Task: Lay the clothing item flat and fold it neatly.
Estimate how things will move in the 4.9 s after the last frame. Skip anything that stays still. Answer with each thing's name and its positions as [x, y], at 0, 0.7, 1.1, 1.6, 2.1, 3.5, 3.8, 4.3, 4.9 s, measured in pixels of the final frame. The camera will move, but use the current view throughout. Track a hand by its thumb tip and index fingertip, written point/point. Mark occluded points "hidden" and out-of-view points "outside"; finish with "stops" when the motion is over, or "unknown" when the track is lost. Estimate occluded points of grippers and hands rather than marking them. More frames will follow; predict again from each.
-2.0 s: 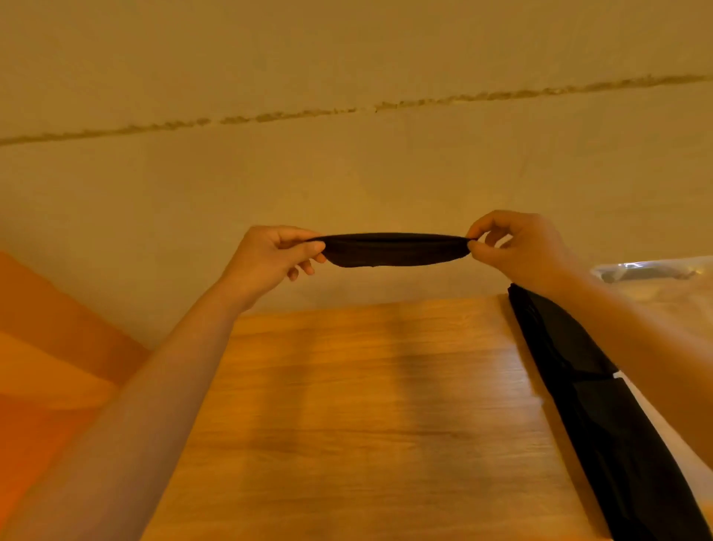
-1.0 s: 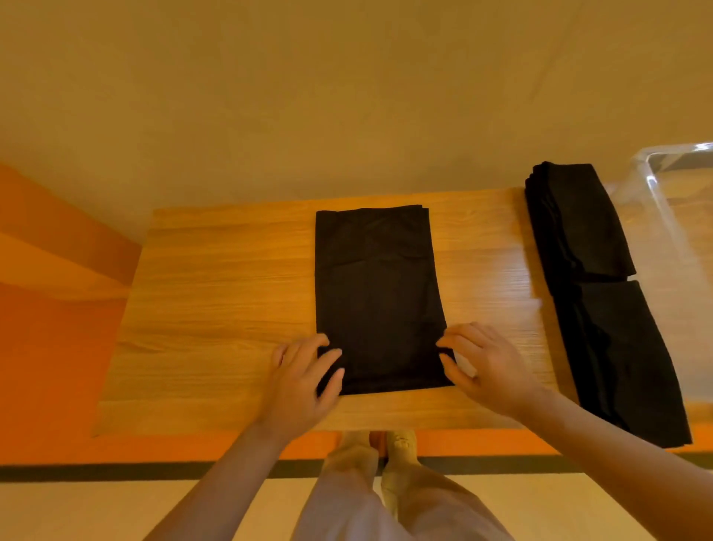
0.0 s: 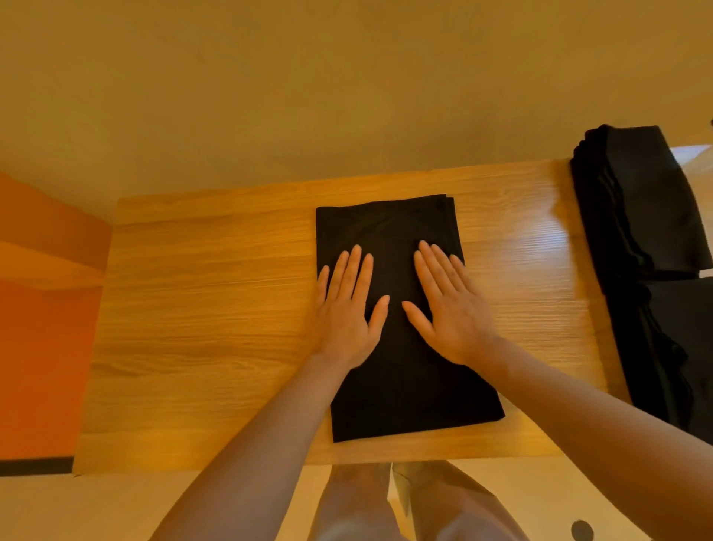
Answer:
black folded garment: [398, 312] [398, 312] [398, 312] [398, 312] [396, 342] [413, 338] stops
left hand: [380, 297]/[362, 259] [360, 238]/[340, 204] [343, 241]/[324, 207] [375, 424]/[375, 377] [337, 476]/[357, 451] [338, 353]/[336, 344] [337, 347]/[335, 341] [406, 390]/[386, 344] [348, 308]/[334, 270]
right hand: [408, 299]/[422, 254] [408, 233]/[424, 190] [421, 233]/[438, 189] [448, 393]/[434, 352] [496, 452]/[469, 424] [490, 328]/[488, 322] [486, 323]/[487, 317] [440, 387]/[445, 337] [456, 296]/[451, 264]

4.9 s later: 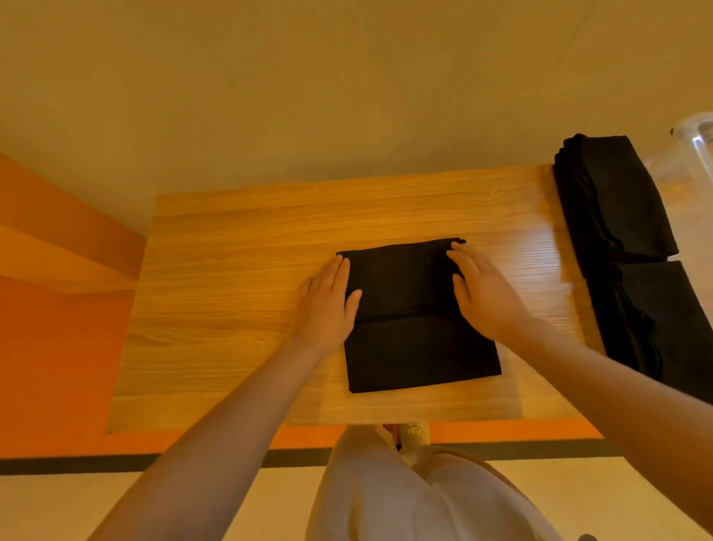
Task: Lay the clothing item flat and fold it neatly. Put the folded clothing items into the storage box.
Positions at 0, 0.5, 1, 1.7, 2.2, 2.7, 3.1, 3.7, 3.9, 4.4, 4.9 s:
black folded garment: [412, 315] [415, 316] [415, 310] [420, 345] [424, 353] [422, 351] [422, 351] [425, 348] [436, 332] [509, 344] [693, 337]
left hand: [358, 285]/[346, 254] [349, 253]/[344, 254] [353, 252]/[350, 249] [350, 377]/[357, 374] [377, 372]/[377, 366] [408, 357]/[389, 313] [380, 346]/[367, 310] [370, 317]/[368, 308] [384, 292]/[380, 271] [473, 286]/[485, 260] [683, 257]/[707, 225]
right hand: [453, 276]/[449, 250] [450, 246]/[455, 241] [458, 245]/[454, 232] [497, 369]/[486, 361] [490, 357]/[480, 336] [448, 352]/[455, 309] [457, 342]/[465, 301] [475, 345]/[485, 337] [488, 342]/[500, 337] [563, 379]/[591, 376] outside

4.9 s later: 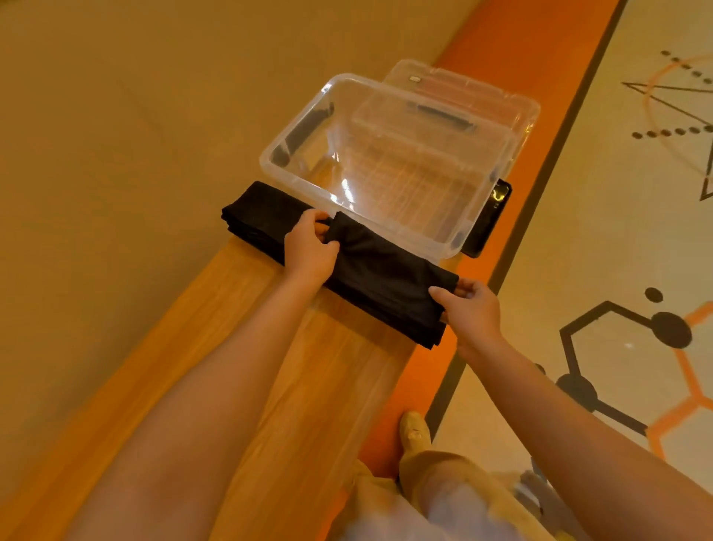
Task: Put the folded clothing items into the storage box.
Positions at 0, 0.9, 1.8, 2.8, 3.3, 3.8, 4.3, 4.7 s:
black folded garment: [387, 273] [394, 271] [390, 284] [274, 385] [250, 396] [264, 388] [266, 386] [263, 394]
stack of folded black clothes: [377, 307] [377, 307] [388, 294] [274, 397] [249, 409] [263, 399] [264, 397] [261, 404]
left hand: [335, 239]/[326, 211] [382, 274]/[374, 242] [382, 292]/[369, 257] [272, 405]/[239, 379] [239, 427]/[230, 397] [204, 415]/[190, 411] [228, 403]/[221, 406] [223, 412]/[224, 399]
right hand: [432, 285]/[449, 278] [404, 303]/[405, 273] [401, 316]/[412, 282] [300, 407]/[291, 358] [273, 419]/[256, 385] [289, 362]/[322, 338] [289, 368]/[320, 350] [291, 372]/[308, 339]

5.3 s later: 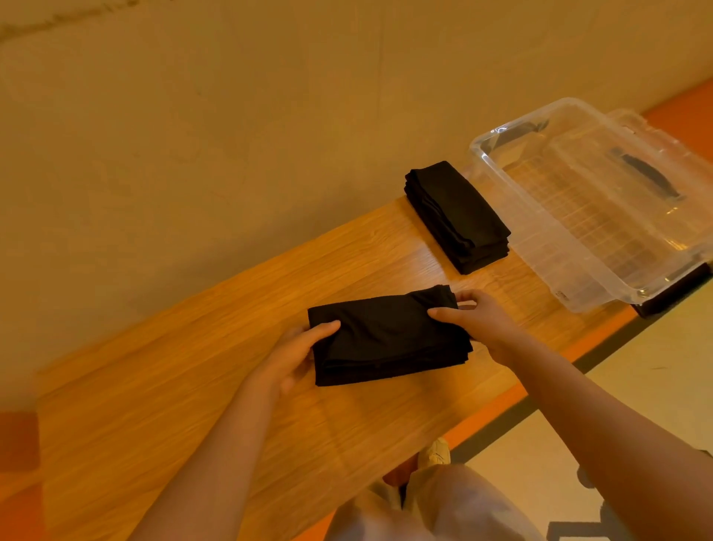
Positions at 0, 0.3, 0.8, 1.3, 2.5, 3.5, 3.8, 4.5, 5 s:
black folded garment: [387, 329] [390, 269] [500, 146] [586, 133] [540, 167] stops
stack of folded black clothes: [388, 336] [393, 277] [504, 152] [590, 138] [542, 170] stops
left hand: [342, 326]/[342, 323] [340, 258]/[341, 262] [454, 132]/[445, 146] [555, 121]/[527, 133] [556, 175]/[529, 160] [561, 155]/[542, 134] [484, 180]/[473, 160] [451, 189]/[453, 169] [447, 207]/[454, 185]
right hand: [429, 312]/[447, 298] [436, 243]/[455, 230] [547, 107]/[549, 105] [614, 100]/[615, 96] [544, 166]/[530, 166] [572, 143]/[551, 140] [520, 181]/[509, 166] [444, 256]/[463, 225] [441, 261]/[452, 217]

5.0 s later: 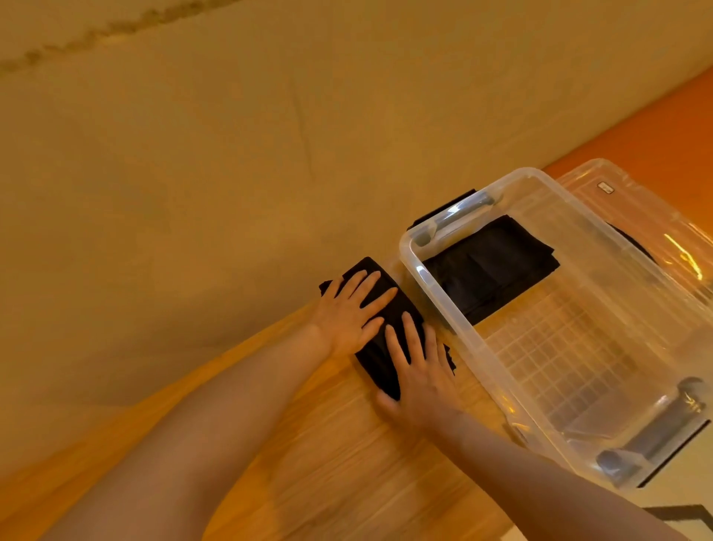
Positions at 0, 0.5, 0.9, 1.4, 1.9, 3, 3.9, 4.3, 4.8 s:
stack of folded black clothes: [387, 323] [322, 377] [289, 442] [300, 429] [301, 423] [311, 403] [558, 313] [543, 337] [528, 331]
left hand: [383, 316]/[393, 283] [315, 373]/[297, 338] [285, 446]/[248, 421] [252, 445]/[217, 445] [259, 444]/[222, 440] [257, 405]/[241, 398] [532, 308]/[500, 304] [515, 342]/[487, 346] [526, 351]/[498, 301]
right hand: [376, 388]/[391, 325] [360, 423]/[334, 364] [352, 456]/[291, 419] [323, 390]/[356, 370] [330, 391]/[356, 366] [334, 375]/[357, 341] [595, 274]/[607, 251] [580, 298]/[599, 297] [571, 310]/[566, 287]

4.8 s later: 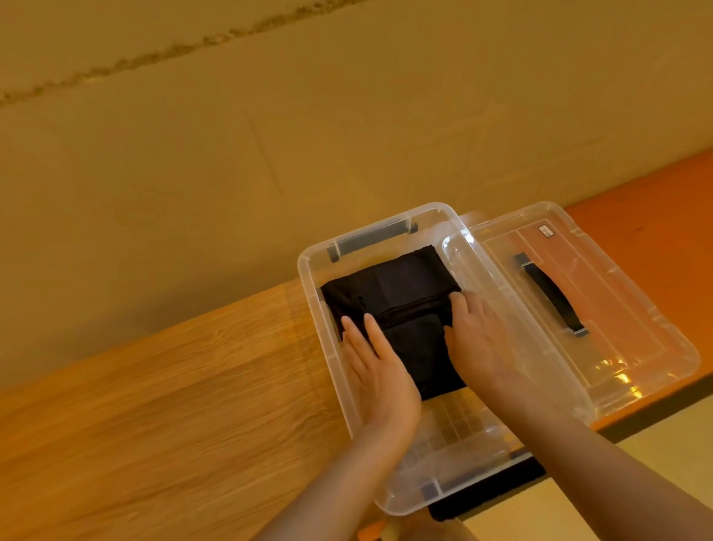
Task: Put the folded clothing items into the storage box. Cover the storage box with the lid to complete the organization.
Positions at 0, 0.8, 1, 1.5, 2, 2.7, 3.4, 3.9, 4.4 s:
clear plastic lid with black handle: [557, 298] [557, 298] [557, 298] [557, 298] [557, 298] [559, 307] [567, 310] [564, 310] [575, 317]
left hand: [394, 370]/[354, 315] [428, 379]/[401, 326] [428, 379]/[402, 325] [421, 362]/[410, 308] [464, 340]/[474, 288] [554, 283]/[573, 260] [548, 279]/[559, 262] [527, 272]/[524, 235] [510, 251]/[516, 243]
right hand: [458, 341]/[453, 317] [415, 353]/[444, 310] [417, 351]/[442, 309] [435, 362]/[442, 326] [500, 360]/[504, 340] [581, 350]/[590, 336] [634, 362]/[627, 354] [621, 380]/[682, 363] [657, 383]/[689, 367]

